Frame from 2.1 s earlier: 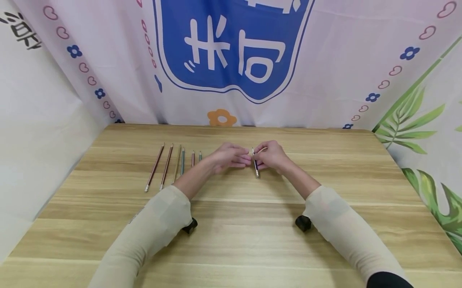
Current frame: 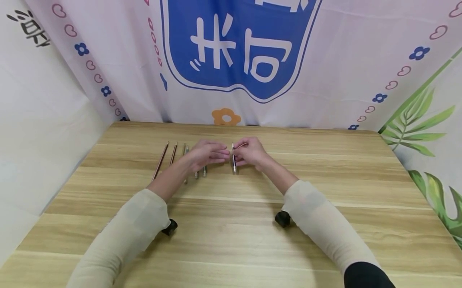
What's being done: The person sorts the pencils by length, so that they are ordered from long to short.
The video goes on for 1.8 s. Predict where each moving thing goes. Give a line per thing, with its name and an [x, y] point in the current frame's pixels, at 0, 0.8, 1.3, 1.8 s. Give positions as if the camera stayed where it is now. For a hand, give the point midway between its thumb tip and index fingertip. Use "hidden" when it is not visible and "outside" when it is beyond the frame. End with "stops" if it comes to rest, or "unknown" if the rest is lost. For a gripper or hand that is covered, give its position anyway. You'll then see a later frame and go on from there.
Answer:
short dark pencil: [234, 160] [222, 160] [216, 161] [213, 162]
left hand: [219, 147] [209, 147] [202, 148] [195, 148]
right hand: [226, 151] [214, 152] [208, 153] [205, 154]

